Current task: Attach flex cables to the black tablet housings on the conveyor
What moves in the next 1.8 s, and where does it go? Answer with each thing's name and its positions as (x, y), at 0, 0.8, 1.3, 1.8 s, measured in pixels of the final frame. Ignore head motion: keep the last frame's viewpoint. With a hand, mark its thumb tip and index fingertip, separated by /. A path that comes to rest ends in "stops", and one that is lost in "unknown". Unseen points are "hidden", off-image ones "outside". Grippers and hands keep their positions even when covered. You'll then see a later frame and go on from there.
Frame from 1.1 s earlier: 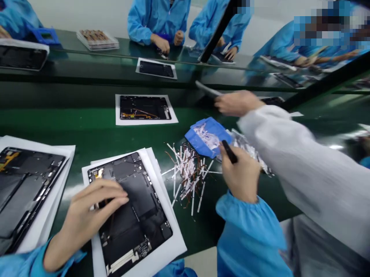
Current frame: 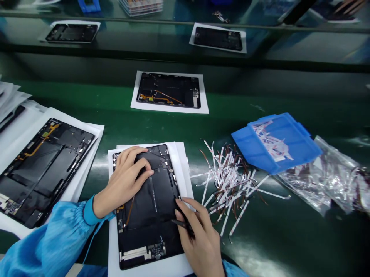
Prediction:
black tweezers: (184, 225) (194, 248) (159, 220) (166, 187)
wide black flex cable: (155, 204) (155, 205) (151, 195) (152, 204)
left hand: (149, 169)/(148, 171) (148, 168)/(147, 167) (132, 153)/(136, 146) (129, 150)/(131, 152)
right hand: (181, 214)/(175, 201) (186, 227)/(178, 210) (173, 212)/(152, 194) (167, 185)/(153, 172)

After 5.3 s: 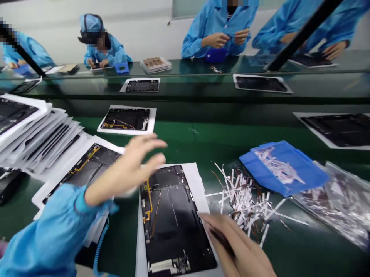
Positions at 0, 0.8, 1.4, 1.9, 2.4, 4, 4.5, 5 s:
black tablet housing: (175, 219) (165, 219) (171, 216) stops
black tweezers: hidden (163, 190) (173, 183) (192, 229) hidden (333, 163) (195, 237) (196, 231)
wide black flex cable: (175, 217) (175, 217) (175, 217) (175, 217) (181, 254) (186, 225) (179, 220) (177, 214)
white backing strip: hidden hidden hidden hidden (184, 258) (301, 158) hidden hidden
left hand: (156, 153)/(161, 142) (140, 240)/(148, 232) (155, 226)/(159, 208) (175, 267)/(187, 254) outside (163, 263)/(186, 271) (174, 186)/(173, 186) (172, 184)/(171, 186)

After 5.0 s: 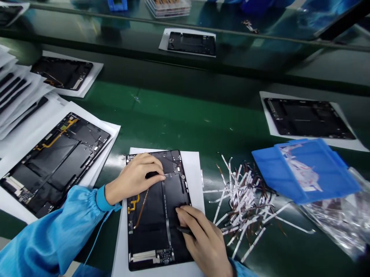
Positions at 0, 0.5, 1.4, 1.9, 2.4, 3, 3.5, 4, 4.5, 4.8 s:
black tweezers: (185, 230) (185, 230) (192, 244) (174, 216) (160, 195) (194, 187) (189, 185) (190, 192) (165, 186) (179, 196)
left hand: (165, 176)/(163, 177) (165, 175)/(162, 176) (162, 175)/(164, 170) (162, 175)/(166, 170) (154, 162)/(164, 159) (157, 257)/(167, 220) (154, 249)/(164, 219) (160, 227)/(162, 203) (171, 273)/(176, 244) (171, 271)/(176, 244)
right hand: (191, 222)/(175, 210) (191, 222)/(176, 210) (192, 230)/(178, 216) (178, 239)/(162, 219) (170, 193)/(156, 180) (188, 182)/(180, 179) (188, 183)/(178, 179) (190, 187)/(178, 175) (174, 181)/(161, 179) (183, 191)/(171, 195)

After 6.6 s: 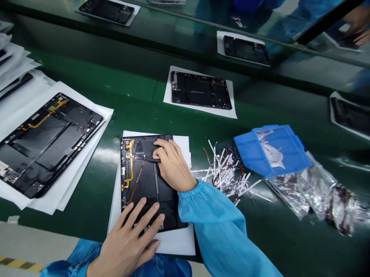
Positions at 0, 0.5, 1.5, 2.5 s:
left hand: (160, 238)/(165, 216) (162, 239)/(162, 211) (161, 192)/(154, 175) (152, 250)/(161, 199)
right hand: (162, 156)/(152, 157) (161, 155)/(152, 156) (160, 156)/(150, 153) (166, 154)/(152, 145)

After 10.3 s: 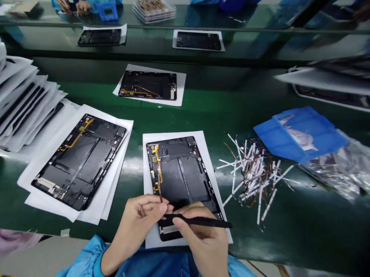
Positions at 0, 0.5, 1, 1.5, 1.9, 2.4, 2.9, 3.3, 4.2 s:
black tweezers: (198, 221) (197, 214) (195, 203) (190, 201) (189, 201) (189, 200) (189, 201) (204, 206) (168, 217)
thin brown flex cable: (160, 192) (170, 195) (176, 185) (169, 182) (170, 182) (169, 182) (169, 182) (143, 218) (162, 218)
left hand: (167, 202)/(169, 203) (157, 225)/(169, 218) (147, 205)/(152, 205) (152, 203)/(154, 204) (151, 202)/(154, 204) (153, 201)/(153, 204) (152, 202)/(154, 204) (151, 213)/(159, 203) (161, 220)/(161, 220)
right hand: (176, 216)/(183, 219) (179, 213)/(187, 214) (174, 199)/(178, 201) (170, 197)/(174, 200) (169, 198)/(173, 201) (170, 198)/(173, 200) (169, 198)/(173, 200) (189, 201)/(182, 206) (165, 223)/(168, 214)

